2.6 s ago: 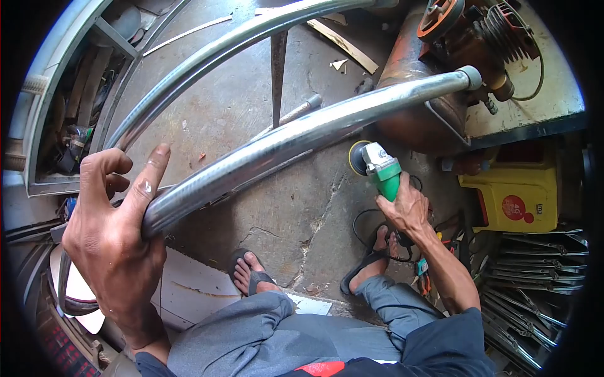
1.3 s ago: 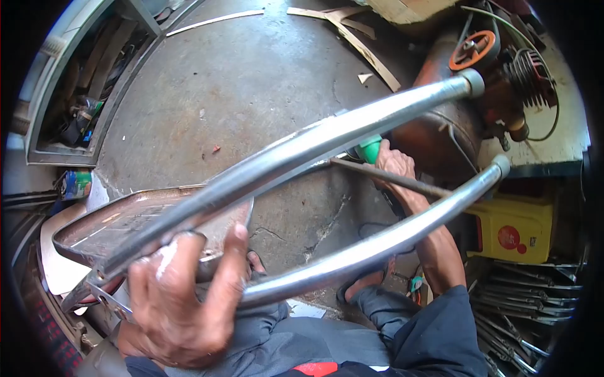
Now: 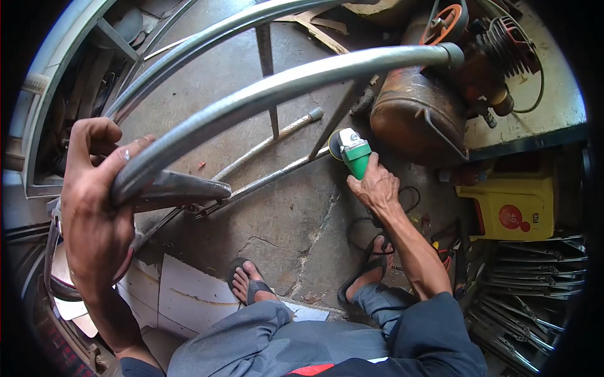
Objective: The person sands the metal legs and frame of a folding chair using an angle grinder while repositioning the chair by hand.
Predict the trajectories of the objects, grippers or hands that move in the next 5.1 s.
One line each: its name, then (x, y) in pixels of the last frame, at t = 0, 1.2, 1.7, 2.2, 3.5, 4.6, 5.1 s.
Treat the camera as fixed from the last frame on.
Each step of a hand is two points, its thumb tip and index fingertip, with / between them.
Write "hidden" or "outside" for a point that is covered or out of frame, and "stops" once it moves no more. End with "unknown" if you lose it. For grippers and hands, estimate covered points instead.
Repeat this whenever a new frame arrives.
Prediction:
metal folding chair: (179, 188) (160, 148) (157, 153) (133, 103) (134, 192) (165, 226) (170, 229)
green angle grinder: (357, 158) (321, 184) (347, 195) (410, 244) (363, 204) (401, 206) (399, 203)
left hand: (132, 177)/(133, 145) (127, 71)/(127, 65) (113, 76)/(114, 62) (83, 51)/(89, 30) (115, 259)/(123, 245) (194, 307)/(187, 285) (274, 325)/(271, 311)
right hand: (352, 178)/(371, 162) (323, 205)/(340, 172) (349, 219)/(365, 186) (410, 267)/(426, 243) (372, 231)/(378, 203) (413, 235)/(406, 205) (411, 232)/(404, 201)

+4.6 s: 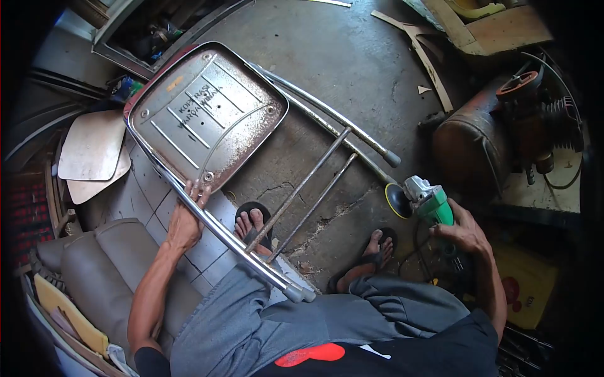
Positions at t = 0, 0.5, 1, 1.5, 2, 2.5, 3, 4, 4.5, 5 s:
metal folding chair: (219, 130) (224, 134) (230, 101) (226, 118) (221, 129) (224, 96) (239, 81) (233, 100) (291, 51) (293, 69)
green angle grinder: (435, 206) (435, 202) (441, 203) (448, 207) (434, 199) (439, 205) (438, 208) (439, 227) (435, 248) (422, 233)
left hand: (200, 216)/(208, 191) (266, 269)/(272, 254) (269, 253)/(227, 252) (270, 257)/(249, 258) (264, 263)/(263, 256) (292, 238)/(273, 238) (250, 232)/(213, 240) (276, 264)/(250, 271) (392, 175)/(385, 175) (440, 145)/(431, 139)
right hand: (437, 233)/(438, 211) (437, 229)/(437, 206) (443, 229)/(444, 202) (448, 233)/(449, 207) (439, 226)/(435, 200) (442, 232)/(440, 203) (442, 237)/(439, 207) (444, 250)/(440, 223) (429, 263)/(424, 238) (422, 251)/(419, 232)

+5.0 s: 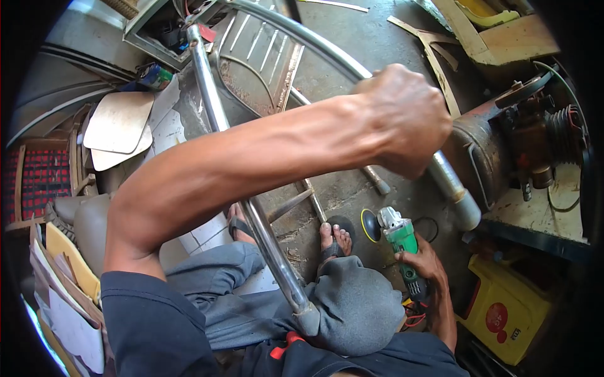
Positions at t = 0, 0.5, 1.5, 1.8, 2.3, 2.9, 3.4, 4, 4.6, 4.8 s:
metal folding chair: (257, 71) (259, 72) (205, 70) (195, 78) (188, 89) (181, 99) (185, 103) (193, 104) (196, 92) (196, 91)
green angle grinder: (402, 239) (351, 194) (291, 145) (296, 151) (300, 147) (299, 137) (299, 138) (325, 181) (328, 175) (321, 154)
left hand: (397, 139)/(390, 133) (421, 135)/(414, 128) (247, 229)/(212, 251) (234, 237)/(207, 255) (218, 259)/(194, 269) (207, 263)/(186, 275) (213, 270)/(186, 279) (209, 264)/(185, 276) (187, 231)/(172, 241) (190, 226)/(174, 238)
right hand: (398, 256)/(401, 238) (347, 207)/(354, 193) (290, 165)/(307, 150) (295, 168)/(312, 155) (299, 166)/(314, 150) (295, 156)/(313, 147) (295, 158)/(316, 147) (322, 198)/(337, 185) (327, 192)/(344, 181) (321, 174)/(338, 163)

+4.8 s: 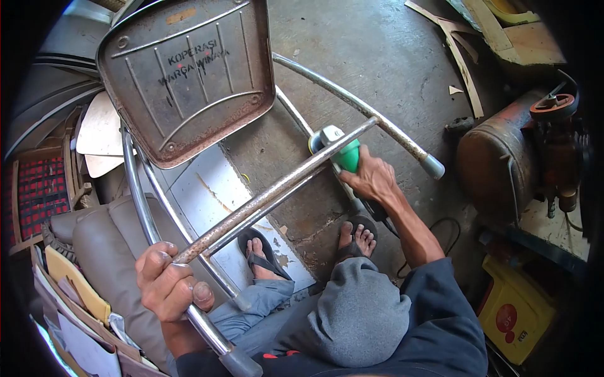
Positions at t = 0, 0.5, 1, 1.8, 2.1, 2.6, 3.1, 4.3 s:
metal folding chair: (195, 90) (192, 90) (183, 97) (194, 94) (189, 93) (200, 96) (213, 87) (178, 75)
green angle grinder: (345, 154) (345, 153) (338, 156) (354, 169) (362, 173) (371, 194) (370, 203) (326, 130)
left hand: (209, 277)/(189, 283) (211, 275)/(191, 281) (236, 265)/(195, 281) (251, 248)/(206, 269) (252, 248)/(206, 267) (254, 243)/(213, 264) (259, 238)/(218, 257) (229, 259)/(196, 280)
right hand: (347, 177)/(364, 163) (346, 175)/(363, 152) (347, 178)/(352, 143) (355, 192)/(373, 162) (363, 197)/(380, 166) (370, 217)/(387, 188) (371, 220)/(390, 192) (326, 149)/(343, 130)

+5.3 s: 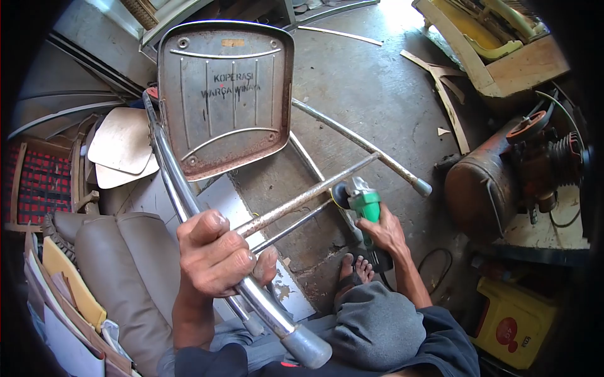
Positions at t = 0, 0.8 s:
metal folding chair: (226, 111) (300, 75)
green angle grinder: (365, 205) (411, 251)
left hand: (267, 241)/(237, 265) (354, 315)/(349, 253)
right hand: (360, 221)/(373, 209) (400, 264)/(411, 256)

